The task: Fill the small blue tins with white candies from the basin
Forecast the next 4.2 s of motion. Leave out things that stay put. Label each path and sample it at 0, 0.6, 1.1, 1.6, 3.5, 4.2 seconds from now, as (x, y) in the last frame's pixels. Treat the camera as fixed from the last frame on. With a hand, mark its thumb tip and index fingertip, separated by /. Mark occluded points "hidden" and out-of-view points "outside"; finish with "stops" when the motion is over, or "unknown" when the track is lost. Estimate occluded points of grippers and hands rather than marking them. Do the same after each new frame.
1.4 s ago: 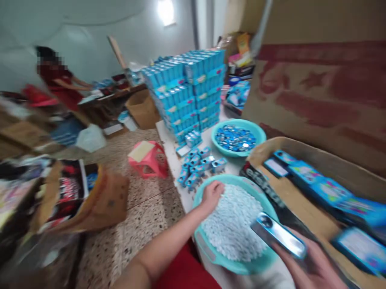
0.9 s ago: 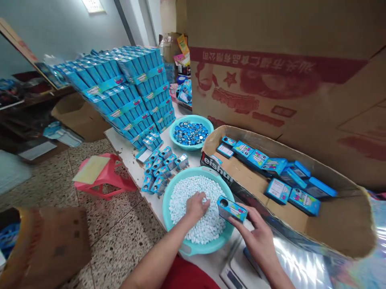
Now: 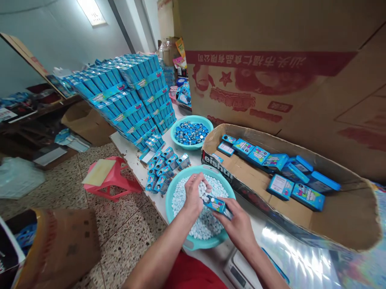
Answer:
left hand: (203, 174)/(203, 182) (203, 172)/(202, 177) (202, 170)/(202, 178) (195, 170)/(197, 179) (187, 192)/(202, 195) (195, 186)/(200, 189)

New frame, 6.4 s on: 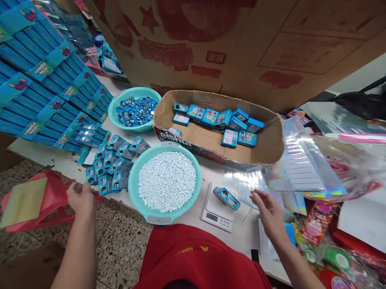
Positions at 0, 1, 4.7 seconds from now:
small blue candy tin: (227, 198) (155, 158) (179, 174)
right hand: (254, 194)/(254, 191) (203, 156)/(207, 142) (162, 184)/(166, 175)

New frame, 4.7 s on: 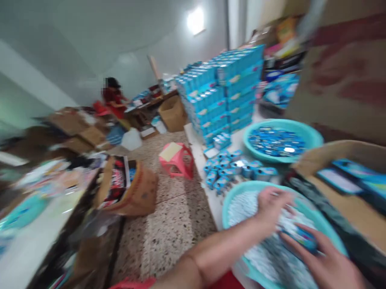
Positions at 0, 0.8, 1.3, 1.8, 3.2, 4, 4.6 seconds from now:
small blue candy tin: (299, 238) (301, 237) hidden hidden (306, 239) (306, 242) outside
left hand: (303, 198)/(293, 200) (313, 193)/(309, 205) unknown
right hand: (283, 229)/(290, 225) (296, 232)/(302, 223) unknown

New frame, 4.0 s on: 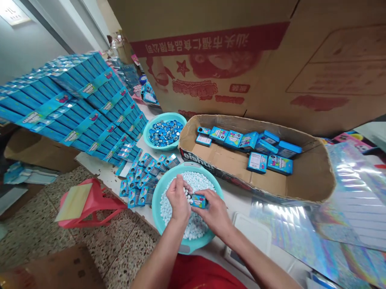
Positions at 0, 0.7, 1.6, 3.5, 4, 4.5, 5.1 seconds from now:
small blue candy tin: (198, 201) (246, 217) (255, 238) stops
small blue candy tin: (258, 162) (258, 162) hidden hidden hidden (198, 203) (198, 201)
left hand: (178, 175)/(183, 188) (187, 178)/(188, 185) (198, 193)/(197, 194) unknown
right hand: (193, 209)/(194, 196) (242, 223)/(244, 210) unknown

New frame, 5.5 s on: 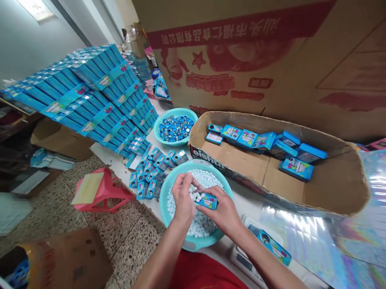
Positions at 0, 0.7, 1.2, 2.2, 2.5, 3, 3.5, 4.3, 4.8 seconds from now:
small blue candy tin: (206, 201) (210, 201) (237, 197) (206, 201) (206, 201) (206, 200) (208, 199) (221, 201) (236, 207)
left hand: (190, 172)/(193, 181) (183, 169)/(191, 175) (208, 186)/(206, 185) (188, 173)/(186, 175) (187, 170)/(187, 176) (193, 170)/(194, 179) (186, 169)/(189, 176) (209, 192)/(211, 195) (228, 206)/(231, 203)
right hand: (198, 203)/(199, 193) (203, 205)/(206, 193) (224, 200)/(228, 188) (198, 204)/(201, 193) (197, 202)/(201, 192) (200, 203)/(201, 193) (200, 202)/(205, 192) (213, 208)/(219, 195) (229, 214)/(233, 201)

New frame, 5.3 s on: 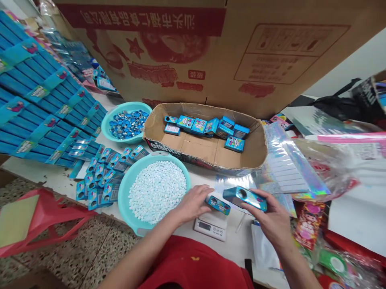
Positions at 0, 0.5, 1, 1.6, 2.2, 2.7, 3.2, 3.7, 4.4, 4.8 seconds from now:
small blue candy tin: (218, 205) (183, 184) (183, 197) (179, 197) (187, 196) (235, 192) (250, 199) stops
small blue candy tin: (245, 198) (221, 209) hidden hidden hidden (221, 208) stops
left hand: (208, 207)/(214, 191) (182, 190)/(177, 179) (142, 182)/(162, 178) (155, 179)/(162, 181) (151, 183)/(152, 180) (163, 190)/(162, 189) (214, 208)/(218, 209) (215, 202)/(221, 203) (170, 187)/(169, 185) (177, 191)/(181, 186)
right hand: (242, 200)/(248, 191) (220, 211)/(225, 205) (175, 204)/(178, 192) (171, 202)/(177, 192) (183, 208)/(188, 193) (232, 204)/(236, 194) (250, 207)/(254, 198) (256, 206)/(259, 198) (252, 205)/(255, 197) (251, 207)/(255, 199)

